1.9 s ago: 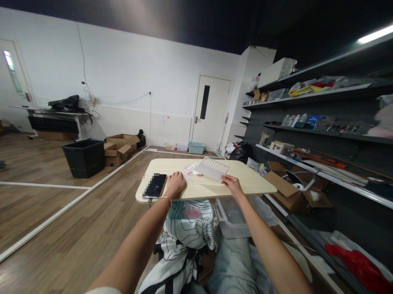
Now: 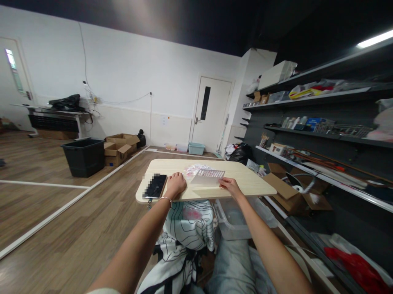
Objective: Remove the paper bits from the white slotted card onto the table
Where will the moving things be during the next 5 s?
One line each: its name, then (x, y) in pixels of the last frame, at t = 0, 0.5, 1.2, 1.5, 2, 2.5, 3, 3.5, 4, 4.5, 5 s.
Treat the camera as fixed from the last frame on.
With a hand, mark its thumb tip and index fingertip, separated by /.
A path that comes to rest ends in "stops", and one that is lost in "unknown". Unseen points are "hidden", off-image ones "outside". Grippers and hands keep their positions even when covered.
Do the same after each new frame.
white slotted card: (208, 177) (205, 182) (209, 178) (216, 173) (225, 170) (219, 171) (219, 171) (216, 175) (216, 177) (217, 175) (211, 178)
right hand: (218, 181)/(219, 183) (216, 183)/(219, 187) (220, 181)/(221, 183) (225, 174)/(227, 176) (232, 175)/(234, 173) (226, 178)/(227, 175) (226, 178)/(226, 175) (225, 179)/(225, 177) (226, 179)/(225, 178) (227, 177)/(226, 177) (221, 180)/(220, 179)

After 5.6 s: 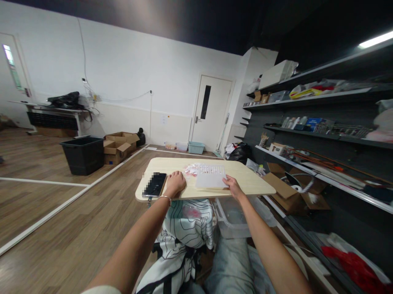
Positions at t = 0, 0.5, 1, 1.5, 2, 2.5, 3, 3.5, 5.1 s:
white slotted card: (211, 177) (209, 177) (207, 181) (209, 175) (205, 186) (212, 173) (219, 172) stops
black smartphone: (155, 184) (155, 184) (155, 184) (155, 184) (155, 184) (155, 184) (155, 184) (155, 184) (142, 201)
left hand: (183, 176)/(182, 177) (183, 176)/(182, 177) (183, 176)/(181, 176) (183, 176)/(182, 176) (183, 176)/(182, 177) (183, 176)/(182, 177) (183, 176)/(182, 177) (182, 179)/(182, 178) (157, 194)/(147, 171)
right hand: (221, 179)/(219, 177) (219, 180)/(217, 178) (217, 183)/(215, 183) (220, 181)/(218, 180) (217, 186)/(216, 187) (222, 178)/(221, 177) (227, 174)/(228, 175) stops

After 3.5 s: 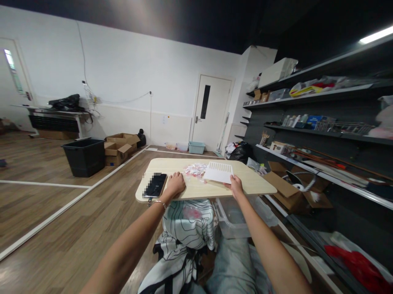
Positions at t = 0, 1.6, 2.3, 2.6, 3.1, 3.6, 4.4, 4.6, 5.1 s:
black smartphone: (155, 185) (142, 203) outside outside outside stops
left hand: (182, 180)/(183, 179) (157, 196)/(147, 173) (176, 276)/(157, 247) outside/(158, 284) outside/(165, 279) (162, 279)/(164, 291) outside/(168, 293) outside outside/(167, 293)

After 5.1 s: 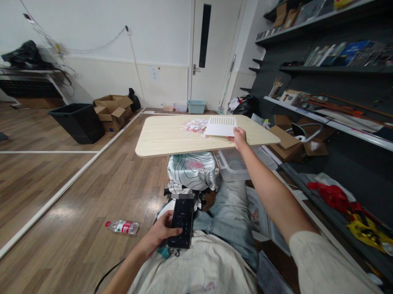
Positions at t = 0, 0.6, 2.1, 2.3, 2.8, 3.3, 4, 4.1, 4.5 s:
left hand: (183, 232)/(180, 217) (188, 220)/(178, 214) (185, 195)/(177, 200) (187, 221)/(180, 200) (183, 218)/(177, 202) (179, 209)/(175, 205) (181, 196)/(172, 207) stops

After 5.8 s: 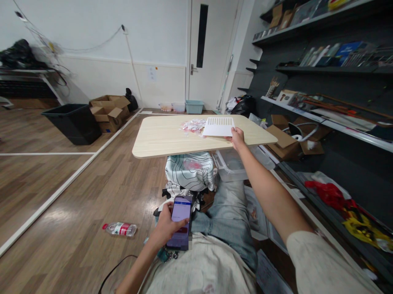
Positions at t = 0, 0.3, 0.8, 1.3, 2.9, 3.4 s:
left hand: (188, 217)/(175, 205) (186, 214)/(175, 205) (181, 223)/(175, 205) (180, 201)/(173, 207) (181, 199)/(173, 207) (179, 198)/(172, 207)

